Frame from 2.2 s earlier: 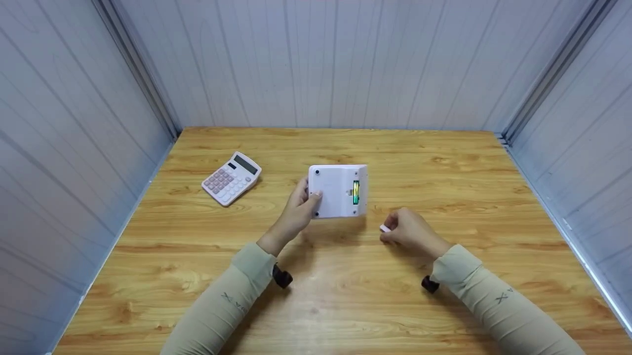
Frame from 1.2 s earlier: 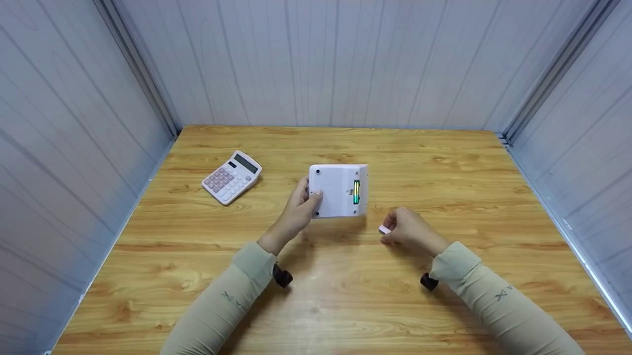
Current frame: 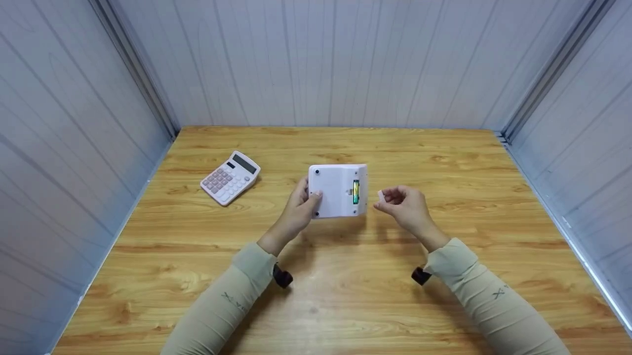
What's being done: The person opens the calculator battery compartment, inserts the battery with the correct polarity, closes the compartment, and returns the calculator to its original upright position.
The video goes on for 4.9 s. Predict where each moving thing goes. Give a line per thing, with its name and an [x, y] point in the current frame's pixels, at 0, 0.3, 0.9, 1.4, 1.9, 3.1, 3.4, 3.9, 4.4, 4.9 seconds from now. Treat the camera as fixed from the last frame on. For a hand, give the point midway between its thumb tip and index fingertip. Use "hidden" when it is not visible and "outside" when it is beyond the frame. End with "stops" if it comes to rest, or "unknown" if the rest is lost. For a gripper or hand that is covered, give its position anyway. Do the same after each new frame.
small white battery cover: [381, 197] [380, 194] [372, 191] [364, 189] [361, 188] [361, 190] [361, 190] [357, 187] stops
right hand: [375, 199] [373, 195] [365, 192] [356, 189] [354, 189] [355, 191] [355, 191] [360, 182] stops

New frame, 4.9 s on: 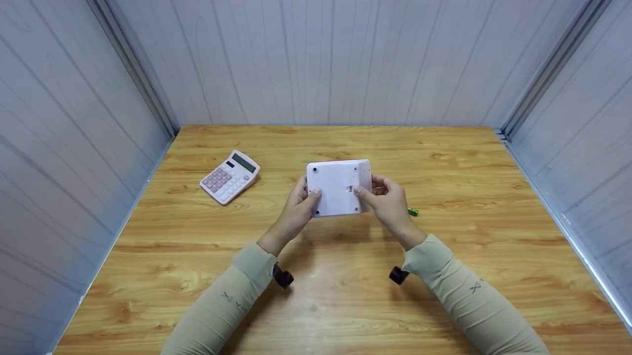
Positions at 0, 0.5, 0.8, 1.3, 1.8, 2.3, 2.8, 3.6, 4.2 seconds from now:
left hand: [316, 178] [319, 179] [323, 181] [327, 186] [333, 195] [339, 201] [342, 205] [333, 197] [325, 197]

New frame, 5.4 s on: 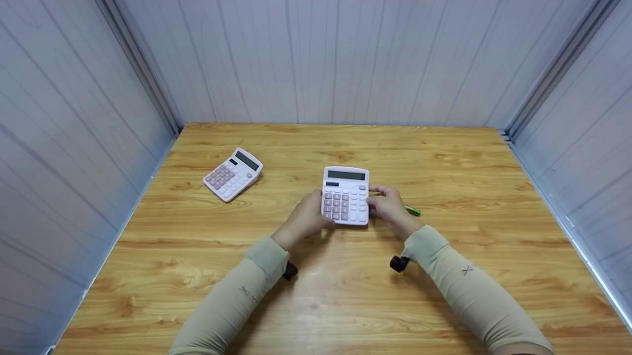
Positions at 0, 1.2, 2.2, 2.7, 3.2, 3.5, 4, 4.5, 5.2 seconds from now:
left hand: [328, 210] [331, 218] [326, 216] [316, 204] [304, 195] [293, 193] [270, 188] [247, 184] [216, 176]
right hand: [363, 193] [361, 196] [364, 192] [361, 185] [352, 176] [344, 173] [328, 169] [309, 173] [285, 170]

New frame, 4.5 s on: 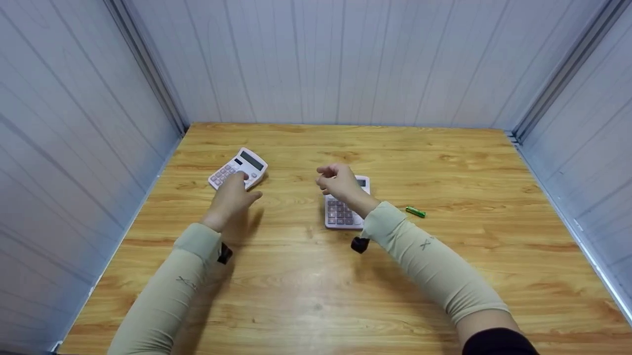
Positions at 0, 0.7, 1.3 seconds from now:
left hand: [251, 184] [221, 176] [211, 164]
right hand: [313, 174] [290, 170] [282, 164]

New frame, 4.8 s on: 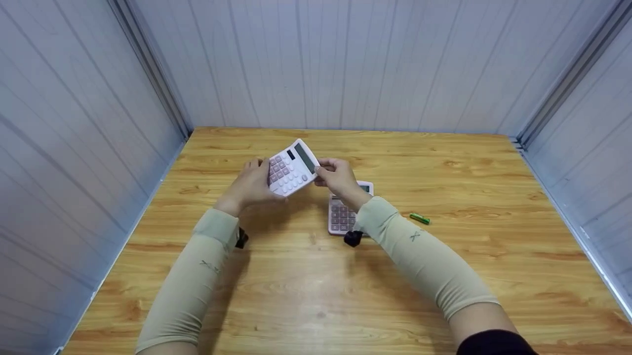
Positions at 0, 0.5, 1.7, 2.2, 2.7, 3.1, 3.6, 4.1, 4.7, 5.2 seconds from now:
pink and white calculator: [289, 170] [304, 174] [333, 190] [341, 195] [344, 204] [343, 206] [347, 196] [350, 188] [350, 190] [355, 194]
left hand: [276, 177] [290, 180] [327, 192] [337, 196] [343, 203] [338, 206] [339, 194] [334, 187] [333, 183] [338, 187]
right hand: [311, 164] [327, 168] [351, 180] [362, 173] [362, 182] [364, 184] [371, 179] [376, 176] [376, 182] [380, 183]

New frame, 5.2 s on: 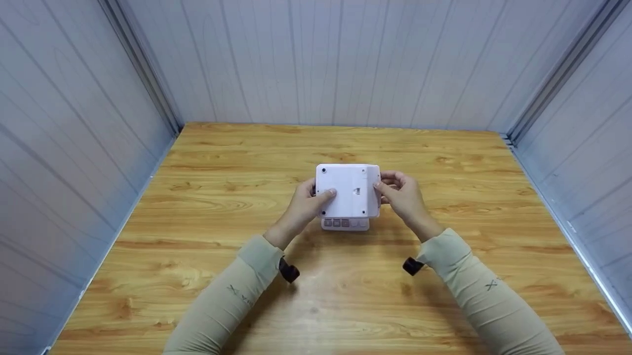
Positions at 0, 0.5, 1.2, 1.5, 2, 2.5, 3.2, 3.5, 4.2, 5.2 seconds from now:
small white battery cover: [363, 190] [364, 188] [364, 191] [364, 191] [366, 191] [368, 190] [366, 189] [368, 189] [397, 182] [421, 190]
right hand: [372, 178] [367, 178] [361, 181] [361, 182] [361, 184] [360, 183] [359, 185] [360, 185] [391, 179] [416, 189]

